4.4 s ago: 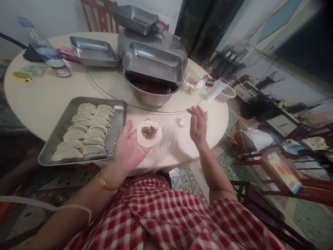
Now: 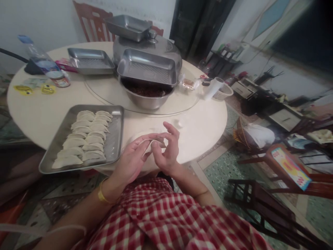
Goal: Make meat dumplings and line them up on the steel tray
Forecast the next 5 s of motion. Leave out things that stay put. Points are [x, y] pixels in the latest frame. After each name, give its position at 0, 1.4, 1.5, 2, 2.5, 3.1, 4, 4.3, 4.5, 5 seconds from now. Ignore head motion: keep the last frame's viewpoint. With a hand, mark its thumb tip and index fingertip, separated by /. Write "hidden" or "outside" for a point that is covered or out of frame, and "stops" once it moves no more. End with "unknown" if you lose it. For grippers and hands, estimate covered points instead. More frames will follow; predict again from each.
meat-filled dumpling wrapper: [151, 144] [143, 148] [143, 148] [140, 147] [138, 149] [139, 149] [134, 152] [134, 150] stops
left hand: [152, 138]/[158, 136] [137, 145]/[137, 144] [136, 145]/[137, 144] [136, 145]/[138, 148] [134, 147]/[137, 146] [131, 150]/[133, 150] [128, 151]/[131, 151] [127, 151]/[131, 152] [128, 152]/[129, 151] [128, 151]/[129, 145]
right hand: [155, 143]/[157, 135] [144, 146]/[141, 142] [144, 145]/[140, 144] [143, 144]/[139, 146] [139, 148]/[134, 149] [140, 147]/[140, 147] [133, 153]/[132, 153] [135, 149]/[134, 149] [135, 148]/[133, 147] [132, 150]/[131, 148]

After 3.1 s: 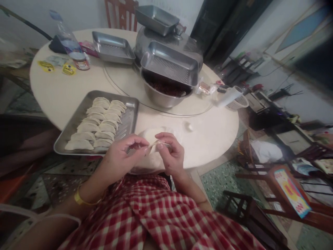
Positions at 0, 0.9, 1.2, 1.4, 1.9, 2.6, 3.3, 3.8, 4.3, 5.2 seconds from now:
meat-filled dumpling wrapper: [156, 147] [151, 149] [150, 147] [151, 145] [150, 145] [148, 142] [144, 140] [139, 144] [142, 145] [144, 149]
left hand: [147, 146]/[148, 146] [145, 147]/[146, 147] [143, 146]/[146, 148] [144, 147]/[145, 147] [144, 146]/[146, 141] [139, 146]/[142, 140] [146, 146]/[147, 130] [135, 140]/[140, 137] [135, 146]/[142, 142] [142, 150]/[146, 149]
right hand: [158, 145]/[157, 145] [150, 150]/[149, 149] [151, 146]/[150, 146] [151, 145]/[150, 144] [150, 147]/[148, 144] [153, 141]/[150, 138] [152, 143]/[143, 132] [155, 141]/[149, 132] [154, 147]/[147, 145] [153, 145]/[151, 143]

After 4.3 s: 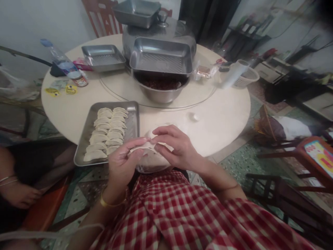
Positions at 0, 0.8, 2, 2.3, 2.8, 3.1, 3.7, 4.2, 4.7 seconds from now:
meat-filled dumpling wrapper: [145, 147] [147, 149] [151, 145] [152, 146] [151, 144] [151, 144] [155, 142] [155, 144] [156, 146]
left hand: [140, 148]/[146, 143] [147, 151]/[150, 149] [149, 145]/[150, 142] [153, 147]/[153, 146] [153, 143]/[151, 143] [154, 143]/[153, 138] [153, 143]/[153, 140] [156, 145]/[156, 144] [159, 146]/[158, 143]
right hand: [155, 146]/[149, 146] [155, 144]/[153, 143] [161, 139]/[161, 142] [159, 140]/[160, 141] [161, 145]/[154, 143] [159, 146]/[155, 144] [170, 144]/[165, 141] [168, 143]/[165, 144] [167, 142]/[163, 144]

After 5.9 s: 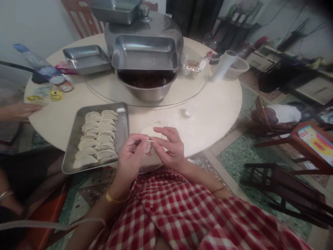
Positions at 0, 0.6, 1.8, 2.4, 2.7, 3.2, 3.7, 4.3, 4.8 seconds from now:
meat-filled dumpling wrapper: [148, 144] [148, 146] [156, 142] [150, 140] [150, 139] [146, 140] [146, 142] [151, 141] [159, 139]
left hand: [148, 141]/[147, 141] [150, 143]/[148, 141] [150, 141]/[152, 136] [152, 137]/[151, 138] [144, 137]/[147, 131] [141, 141]/[144, 135] [142, 148]/[142, 139] [144, 145]/[144, 146] [159, 162]/[160, 166]
right hand: [155, 143]/[147, 142] [153, 144]/[145, 141] [153, 145]/[150, 129] [154, 139]/[147, 129] [157, 134]/[150, 125] [152, 135]/[145, 126] [152, 135]/[144, 126] [158, 134]/[150, 124] [165, 132]/[158, 124]

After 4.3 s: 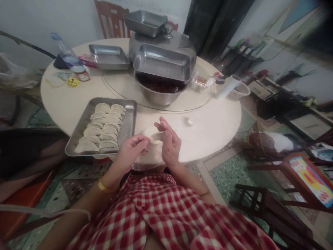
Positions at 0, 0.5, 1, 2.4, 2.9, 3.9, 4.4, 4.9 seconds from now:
meat-filled dumpling wrapper: [156, 138] [165, 137] [155, 140] [146, 135] [145, 137] [129, 109] [127, 103] [125, 107]
left hand: [149, 141]/[148, 142] [157, 162]/[156, 167] [156, 140]/[158, 133] [148, 134]/[146, 129] [150, 136]/[148, 131] [130, 107]/[129, 106] [127, 101]/[126, 100] [130, 103]/[129, 103]
right hand: [165, 132]/[159, 123] [172, 132]/[166, 123] [154, 137]/[148, 127] [153, 135]/[146, 132] [151, 135]/[146, 131] [175, 133]/[172, 130] [175, 132]/[171, 128] [130, 105]/[134, 107]

